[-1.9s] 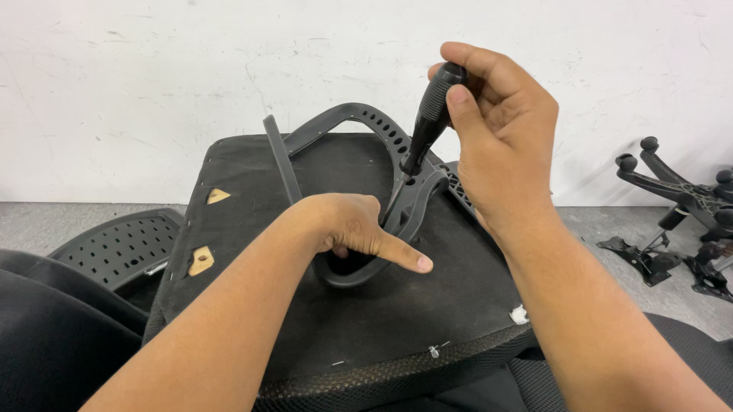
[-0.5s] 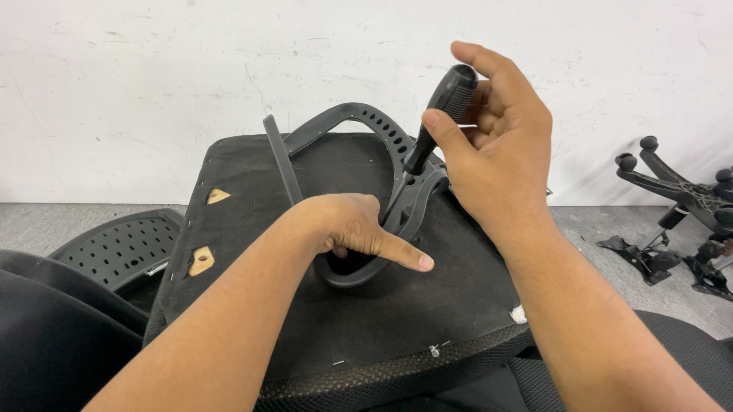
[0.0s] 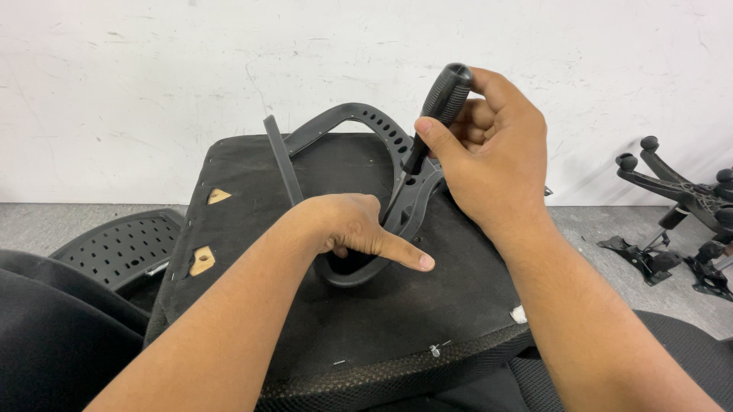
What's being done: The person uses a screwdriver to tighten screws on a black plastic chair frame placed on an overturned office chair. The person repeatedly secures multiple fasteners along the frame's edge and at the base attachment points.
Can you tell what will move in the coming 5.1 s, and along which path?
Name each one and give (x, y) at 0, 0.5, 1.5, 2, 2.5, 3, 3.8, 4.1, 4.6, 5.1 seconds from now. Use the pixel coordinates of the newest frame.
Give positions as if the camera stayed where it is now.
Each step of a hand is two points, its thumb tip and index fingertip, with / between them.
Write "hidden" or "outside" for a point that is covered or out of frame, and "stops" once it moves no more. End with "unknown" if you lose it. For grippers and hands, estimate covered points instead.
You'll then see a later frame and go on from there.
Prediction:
right hand: (424, 123)/(449, 77) (430, 122)/(453, 80) (439, 95)/(437, 59) (426, 91)/(433, 63) (426, 93)/(432, 54) (428, 98)/(440, 59) (454, 96)/(449, 62) (445, 91)/(445, 51) (431, 100)/(443, 61) (435, 102)/(444, 55)

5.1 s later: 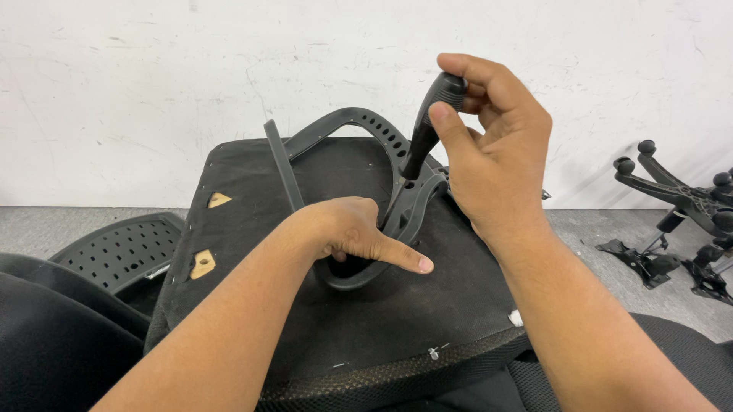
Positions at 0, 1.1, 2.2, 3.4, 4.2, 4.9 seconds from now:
black-handled screwdriver: (421, 142) (422, 141) (420, 139) (462, 134) (574, 162) (642, 197)
black plastic chair frame with holes: (403, 193) (404, 193) (404, 193) (404, 195) (453, 185) (453, 185)
left hand: (424, 271)/(364, 227) (425, 271)/(365, 228) (424, 272)/(363, 230) (431, 250)/(368, 244) (469, 198)/(441, 192) (519, 262)/(512, 240)
right hand: (431, 107)/(440, 61) (430, 108)/(441, 62) (439, 112)/(443, 64) (486, 108)/(537, 48) (620, 151)/(669, 145) (685, 184)/outside

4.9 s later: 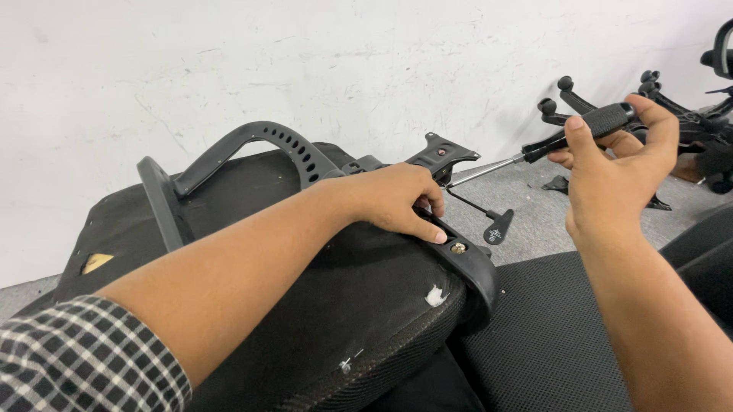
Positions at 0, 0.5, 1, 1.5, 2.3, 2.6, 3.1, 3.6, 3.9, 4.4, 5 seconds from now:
black-handled screwdriver: (544, 147) (555, 159) (545, 164) (550, 173) (557, 218) (557, 227) (556, 228) (556, 229) (555, 227) (551, 228) (544, 230)
left hand: (438, 241)/(433, 219) (427, 276)/(435, 234) (444, 300)/(437, 245) (442, 318)/(422, 256) (475, 265)/(430, 250) (487, 259)/(454, 253) (471, 246)/(471, 249) (474, 240)/(467, 244) stops
right hand: (576, 125)/(628, 102) (582, 135)/(632, 114) (572, 137)/(616, 112) (578, 147)/(618, 123) (563, 198)/(599, 167) (561, 207)/(595, 176) (564, 211)/(595, 180) (561, 210)/(592, 181) (560, 210)/(591, 180) (559, 209)/(585, 180) (562, 197)/(568, 173)

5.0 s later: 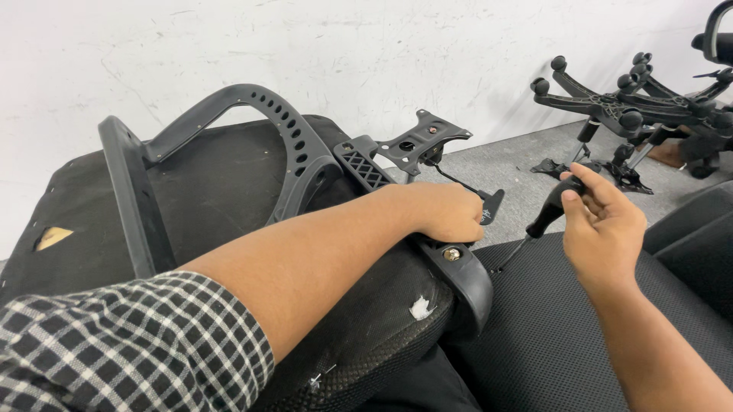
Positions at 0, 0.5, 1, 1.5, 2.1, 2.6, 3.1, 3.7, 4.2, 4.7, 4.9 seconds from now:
black-handled screwdriver: (543, 222) (540, 221) (539, 220) (538, 220) (536, 222) (528, 222) (526, 223) (526, 221) (536, 223) stops
right hand: (565, 188)/(572, 162) (556, 190)/(562, 168) (553, 190)/(557, 165) (560, 191)/(562, 169) (549, 194)/(557, 171) (541, 192)/(544, 168) (527, 199)/(536, 172) (523, 203)/(538, 170) (545, 197)/(552, 169) (555, 197)/(559, 167) (545, 203)/(554, 176)

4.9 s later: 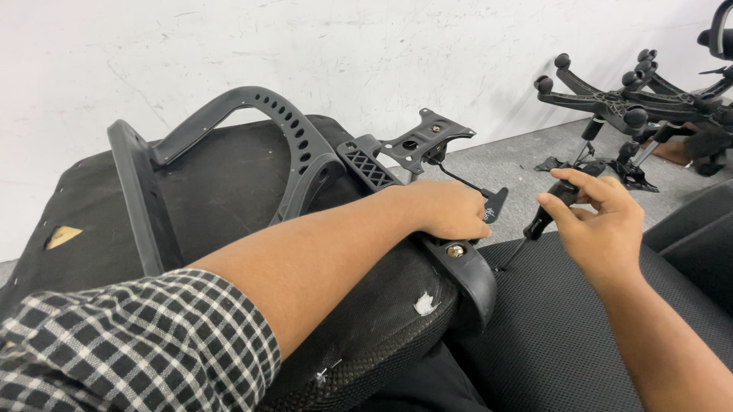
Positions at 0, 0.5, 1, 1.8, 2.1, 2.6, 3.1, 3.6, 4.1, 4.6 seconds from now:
black-handled screwdriver: (539, 222) (540, 222) (540, 223) (555, 225) (554, 224) (557, 210) (550, 199) (496, 177) (420, 133) (360, 124)
left hand: (482, 236)/(466, 232) (481, 235)/(465, 232) (481, 235)/(460, 235) (481, 232)/(459, 234) (482, 232)/(463, 233) (482, 232)/(470, 226) (475, 221)/(456, 204) (404, 225)/(381, 201) (331, 184)/(282, 201) (278, 190)/(272, 210)
right hand: (546, 201)/(555, 175) (543, 199)/(551, 172) (536, 205)/(554, 173) (568, 194)/(587, 173) (569, 197)/(587, 175) (585, 178)/(602, 163) (597, 173)/(615, 171) (550, 160)/(570, 155) (467, 111)/(492, 104) (390, 86)/(409, 61)

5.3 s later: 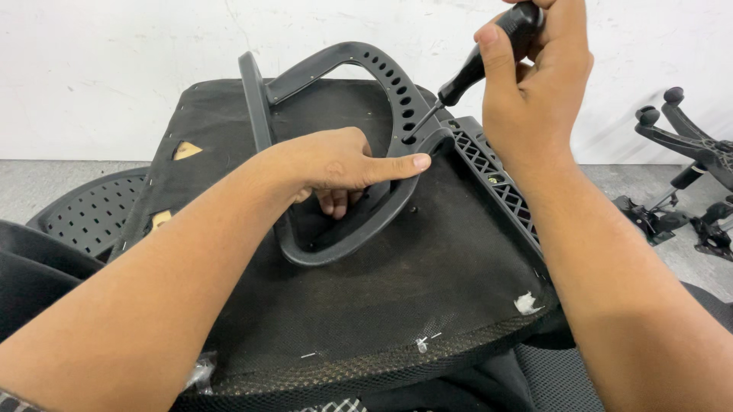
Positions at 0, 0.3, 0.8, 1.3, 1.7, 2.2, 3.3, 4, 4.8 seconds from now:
black-handled screwdriver: (466, 78) (466, 71) (463, 64) (448, 60) (430, 64) (418, 67) (432, 72) (432, 59) (413, 57)
black plastic chair frame with holes: (405, 149) (407, 151) (409, 152) (412, 155) (414, 162) (413, 172) (419, 165) (414, 176) (414, 176)
left hand: (426, 171)/(357, 203) (427, 172)/(358, 215) (428, 172)/(354, 217) (428, 174)/(356, 222) (429, 179)/(356, 228) (427, 202)/(341, 245) (446, 185)/(398, 185) (408, 133)/(407, 134) (409, 142)/(402, 143)
right hand: (491, 33)/(510, 11) (496, 13)/(509, 2) (497, 2)/outside (457, 8)/outside (424, 17)/outside (416, 25)/outside (420, 69)/(431, 47) (420, 65)/outside (404, 65)/(412, 43)

